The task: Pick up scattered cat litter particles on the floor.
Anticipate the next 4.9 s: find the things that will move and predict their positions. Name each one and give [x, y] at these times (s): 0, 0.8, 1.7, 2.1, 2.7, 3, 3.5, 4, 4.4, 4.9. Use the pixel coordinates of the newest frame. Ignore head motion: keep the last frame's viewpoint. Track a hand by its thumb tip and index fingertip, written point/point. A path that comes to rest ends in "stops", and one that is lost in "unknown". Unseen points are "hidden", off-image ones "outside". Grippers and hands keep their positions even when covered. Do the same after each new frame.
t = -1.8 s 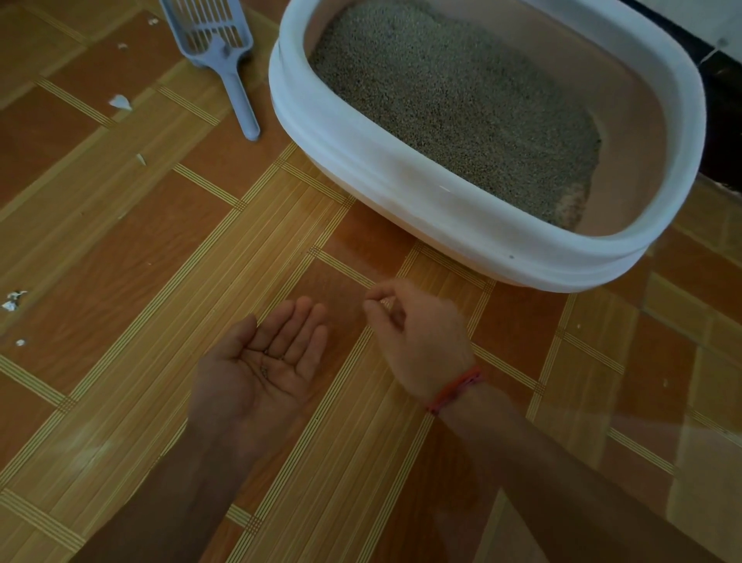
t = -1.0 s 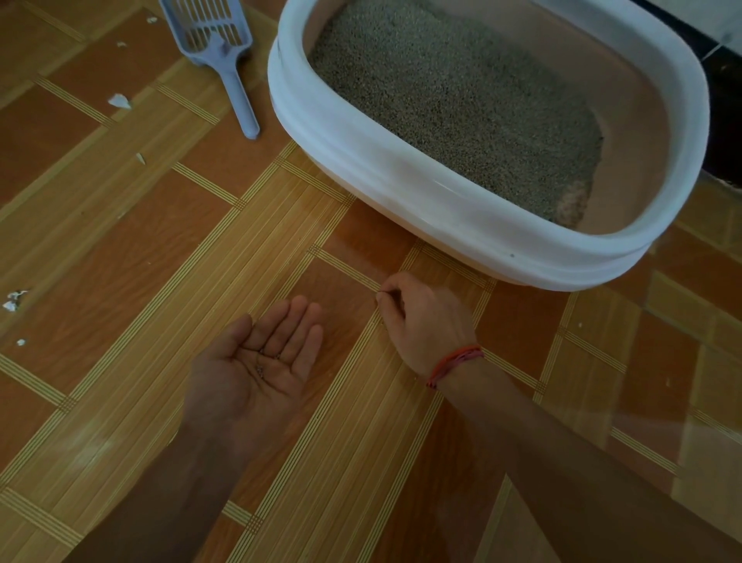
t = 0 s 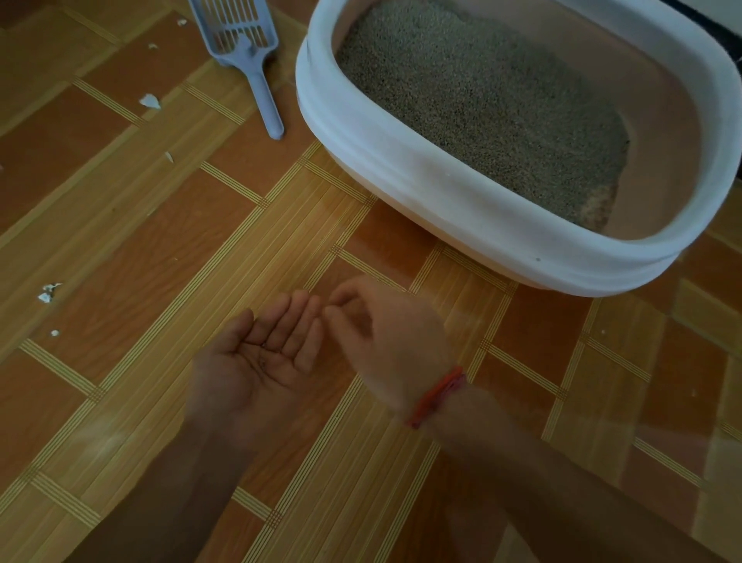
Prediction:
small bunch of grey cat litter granules: [260, 363] [241, 365] [249, 368] [236, 370] [237, 367] [238, 368] [229, 366] [221, 364] stops
left hand: [262, 312]/[299, 299] [240, 313]/[278, 300] [249, 319]/[287, 303] [234, 315]/[272, 302] [233, 314]/[270, 298] [233, 313]/[273, 299] [246, 312]/[284, 293] [219, 306]/[255, 290] stops
right hand: [328, 304]/[329, 302] [346, 271]/[344, 279] [248, 360]/[261, 352] [333, 282]/[333, 285] [340, 270]/[338, 281] [340, 266]/[343, 280] [238, 343]/[247, 332] [326, 274]/[324, 284] [328, 266]/[328, 275] [329, 264]/[330, 280]

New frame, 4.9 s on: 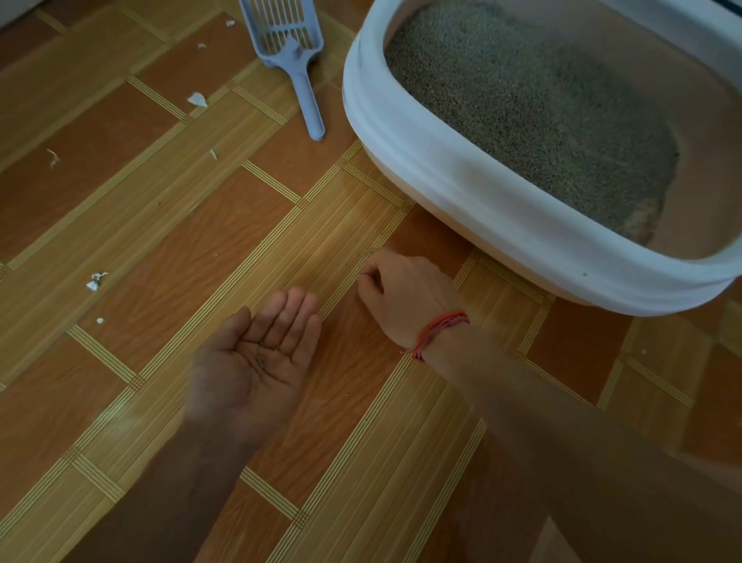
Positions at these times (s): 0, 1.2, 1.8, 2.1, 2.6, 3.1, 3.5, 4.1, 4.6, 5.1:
small bunch of grey cat litter granules: [260, 361] [291, 358] [290, 361] [289, 360] [279, 361] [268, 362] [268, 371] [257, 391] [268, 409] [294, 423]
left hand: [258, 308]/[296, 295] [286, 304]/[327, 294] [287, 306]/[327, 297] [287, 305]/[330, 296] [295, 311]/[333, 301] [268, 310]/[307, 299] [269, 314]/[310, 304] [259, 328]/[303, 321] [279, 345]/[330, 345] [299, 362]/[351, 358]
right hand: [366, 267]/[365, 283] [436, 275]/[432, 277] [431, 267]/[429, 276] [383, 283]/[382, 294] [291, 347]/[302, 345] [400, 342]/[396, 346] [372, 371]/[373, 371] [376, 368]/[377, 370] [349, 369]/[350, 375] [325, 410]/[316, 403]

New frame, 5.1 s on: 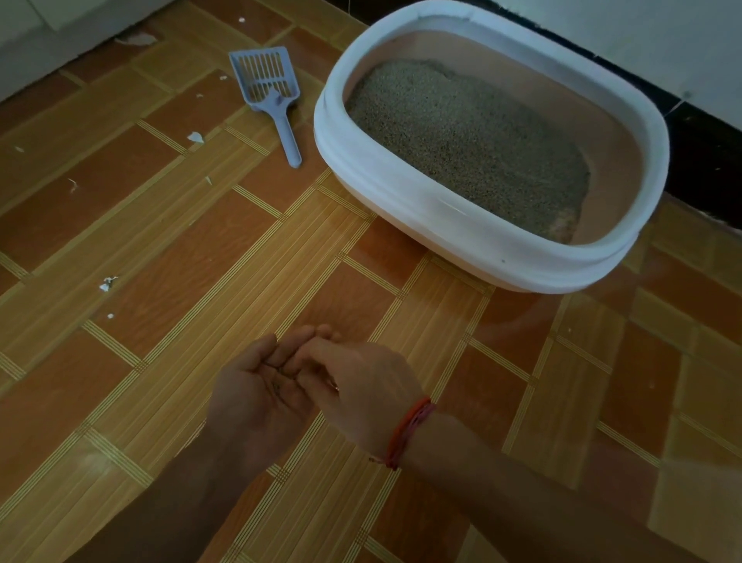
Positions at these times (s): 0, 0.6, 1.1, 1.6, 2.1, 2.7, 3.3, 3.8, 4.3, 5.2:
small bunch of grey cat litter granules: [276, 384] [260, 347] [266, 342] [275, 346] [296, 366] [273, 347] [273, 348] [275, 350] [294, 364] [288, 352]
left hand: [280, 337]/[322, 332] [262, 306]/[294, 292] [265, 302]/[296, 289] [273, 305]/[306, 295] [294, 326]/[336, 321] [275, 305]/[306, 295] [273, 306]/[306, 295] [277, 307]/[309, 297] [297, 317]/[329, 309] [292, 309]/[321, 300]
right hand: [299, 366]/[292, 363] [399, 309]/[396, 300] [388, 307]/[383, 311] [372, 306]/[371, 315] [300, 339]/[310, 336] [405, 307]/[400, 306] [396, 309]/[394, 319] [349, 318]/[350, 321] [295, 348]/[299, 342] [398, 311]/[393, 316]

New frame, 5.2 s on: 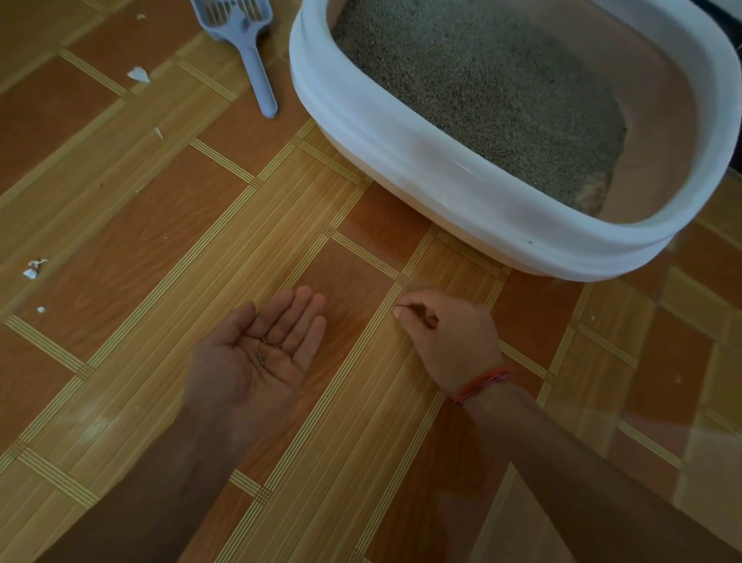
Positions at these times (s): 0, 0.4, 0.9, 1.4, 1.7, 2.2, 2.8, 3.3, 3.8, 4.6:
small bunch of grey cat litter granules: [262, 359] [261, 360] [274, 366] [227, 344] [226, 348] [225, 350] [230, 350] [219, 344] [210, 347] [220, 347]
left hand: [268, 302]/[303, 294] [264, 304]/[303, 298] [274, 316]/[316, 306] [226, 292]/[262, 275] [224, 298]/[261, 282] [224, 297]/[262, 285] [227, 302]/[264, 293] [219, 292]/[256, 278] [211, 293]/[245, 280] [213, 298]/[259, 280]
right hand: [397, 301]/[392, 306] [399, 302]/[396, 312] [281, 343]/[293, 343] [352, 295]/[352, 296] [359, 256]/[358, 257] [347, 259]/[347, 268] [248, 300]/[253, 305] [316, 250]/[315, 258] [320, 237]/[319, 248] [218, 299]/[230, 304]

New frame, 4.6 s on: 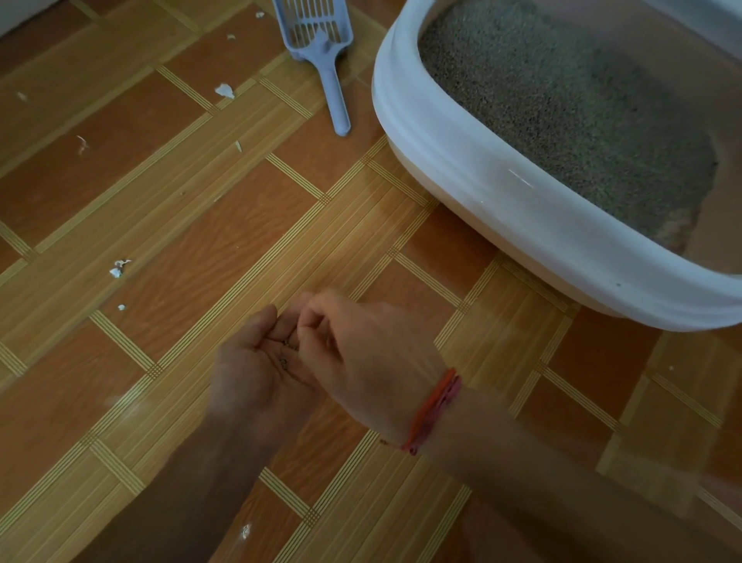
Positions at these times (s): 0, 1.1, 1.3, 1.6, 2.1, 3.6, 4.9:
left hand: [280, 312]/[327, 298] [279, 301]/[320, 292] [280, 301]/[321, 293] [283, 303]/[325, 291] [289, 303]/[328, 293] stops
right hand: [295, 318]/[303, 323] [369, 249]/[370, 263] [368, 249]/[371, 263] [325, 277]/[325, 287] [390, 243]/[383, 251] [344, 272]/[345, 281] [398, 240]/[394, 256]

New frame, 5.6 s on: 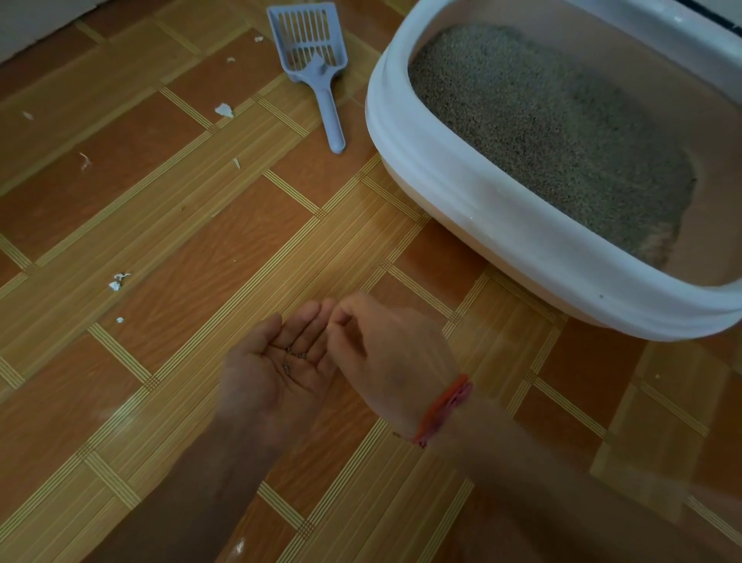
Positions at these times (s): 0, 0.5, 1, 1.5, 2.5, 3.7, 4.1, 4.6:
right hand: [328, 316]/[332, 325] [356, 286]/[356, 297] [382, 254]/[379, 261] [386, 255]/[386, 271] [390, 243]/[385, 252] [396, 232]/[397, 245] [341, 267]/[345, 282] [281, 359]/[288, 345]

